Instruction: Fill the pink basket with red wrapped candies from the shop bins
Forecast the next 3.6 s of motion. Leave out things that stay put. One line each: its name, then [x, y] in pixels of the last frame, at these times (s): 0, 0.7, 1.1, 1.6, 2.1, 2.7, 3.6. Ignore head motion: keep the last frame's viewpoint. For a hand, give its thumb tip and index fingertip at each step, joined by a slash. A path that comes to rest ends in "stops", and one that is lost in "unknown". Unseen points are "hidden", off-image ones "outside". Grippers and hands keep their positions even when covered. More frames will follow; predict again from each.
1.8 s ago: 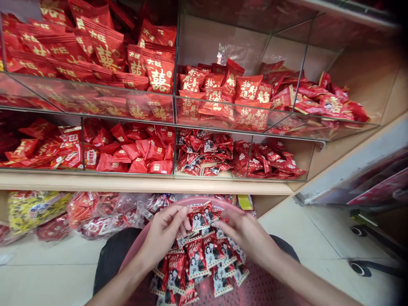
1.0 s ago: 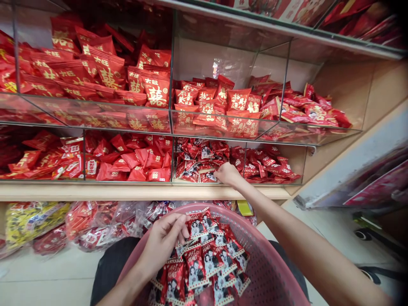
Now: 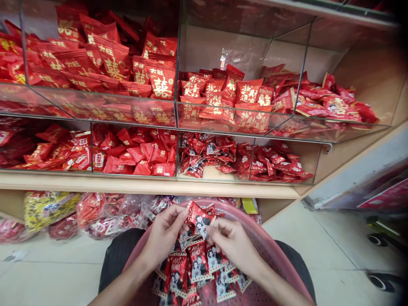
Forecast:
red candy packet with couple picture: [201, 221] [202, 226] [202, 226] [204, 229] [221, 215] [230, 249] [223, 240]
left hand: [189, 212]/[189, 219] [188, 216]/[189, 225] [188, 218]/[190, 225] [192, 222]/[196, 228] [189, 219]/[194, 211] [185, 216]/[189, 205] [184, 216]/[189, 207]
right hand: [207, 227]/[213, 243] [210, 239]/[217, 247] [214, 226]/[217, 238] [213, 234]/[213, 236] [226, 219]/[227, 226] [236, 248]/[234, 248] [216, 240]/[222, 240]

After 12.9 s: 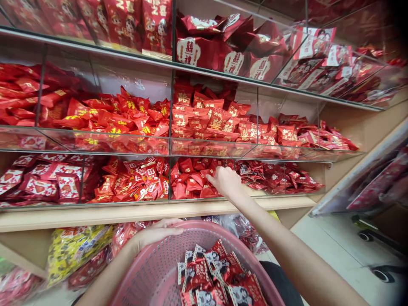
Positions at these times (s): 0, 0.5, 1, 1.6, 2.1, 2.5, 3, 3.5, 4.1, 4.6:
pink plastic basket: [198, 282] [196, 284] [198, 282] [193, 302] [187, 304] [187, 295] [192, 281] [189, 283] [191, 288] [186, 299]
small red candy with gold emblem: hidden [220, 175] [222, 176] [183, 262] [166, 303] [164, 292] stops
small red candy with gold emblem: hidden hidden hidden hidden hidden hidden hidden hidden [222, 176] [186, 252]
right hand: [208, 175]/[216, 178] [224, 174]/[225, 177] [227, 171]/[231, 175] [192, 248]/[194, 250] [165, 288]/[165, 288] [163, 276]/[162, 275] [214, 187]/[218, 187] [212, 189]/[219, 191] [227, 177]/[228, 179] [197, 251]/[198, 257]

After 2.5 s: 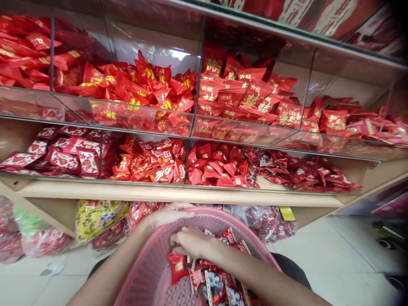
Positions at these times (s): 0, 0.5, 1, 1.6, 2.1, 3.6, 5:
pink plastic basket: [201, 274] [206, 263] [204, 264] [205, 269] [200, 277] [207, 260] [203, 269]
small red candy with gold emblem: hidden hidden hidden [245, 164] [203, 236] [179, 252] [179, 252]
left hand: [195, 215]/[201, 212] [197, 214]/[202, 211] [196, 215]/[201, 211] [195, 215]/[201, 211] [195, 216]/[201, 211] [196, 215]/[201, 210] [195, 212]/[198, 225]
right hand: [176, 252]/[175, 251] [234, 175]/[238, 175] [232, 176]/[239, 179] [250, 165]/[251, 167] [213, 237]/[215, 243] [247, 165]/[251, 174] [227, 239]/[216, 235]

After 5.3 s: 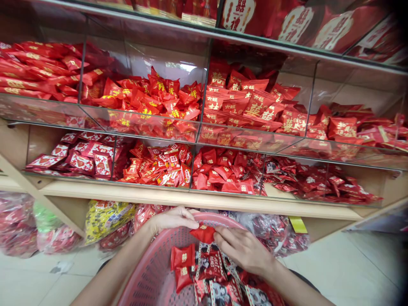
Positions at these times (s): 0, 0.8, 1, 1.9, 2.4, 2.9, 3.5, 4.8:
pink plastic basket: [204, 275] [204, 278] [204, 278] [202, 282] [204, 288] [203, 292] stops
small red candy with gold emblem: [184, 277] [184, 277] [184, 277] [184, 277] [184, 277] [184, 277] [184, 277] [169, 293]
small red candy with gold emblem: [183, 256] [183, 256] [183, 256] [183, 256] [183, 256] [183, 256] [176, 257] [173, 274]
small red candy with gold emblem: [204, 233] [207, 232] [208, 231] [207, 232] [212, 235] outside outside outside
left hand: [199, 228]/[199, 233] [200, 227]/[197, 231] [200, 226]/[200, 229] [199, 221]/[196, 224] [199, 209]/[204, 219] [198, 206]/[204, 217] [198, 207]/[203, 218] [199, 210]/[204, 219]
right hand: [224, 244]/[214, 240] [218, 226]/[220, 241] [220, 226]/[221, 240] [218, 225]/[218, 235] [220, 230]/[218, 235] [186, 301]/outside [182, 264]/[179, 255] [169, 276]/[172, 287]

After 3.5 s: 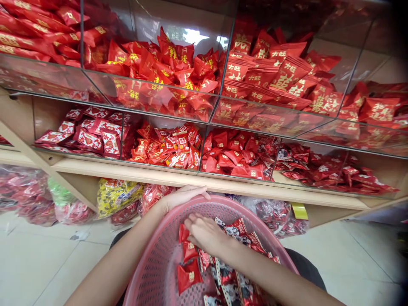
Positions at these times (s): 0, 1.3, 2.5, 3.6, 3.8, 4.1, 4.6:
small red candy with gold emblem: [189, 250] [179, 262] [182, 257] [180, 260] [177, 263] [177, 263] [176, 255]
small red candy with gold emblem: [184, 232] [180, 246] [190, 247] [191, 242] hidden hidden hidden
small red candy with gold emblem: [189, 275] [184, 280] [186, 279] [192, 289] stops
right hand: [189, 239]/[187, 231] [176, 248]/[179, 257] [192, 256]/[190, 244] [187, 278]/[184, 255] [185, 249]/[185, 246] [184, 247]/[185, 252] [178, 240]/[178, 241]

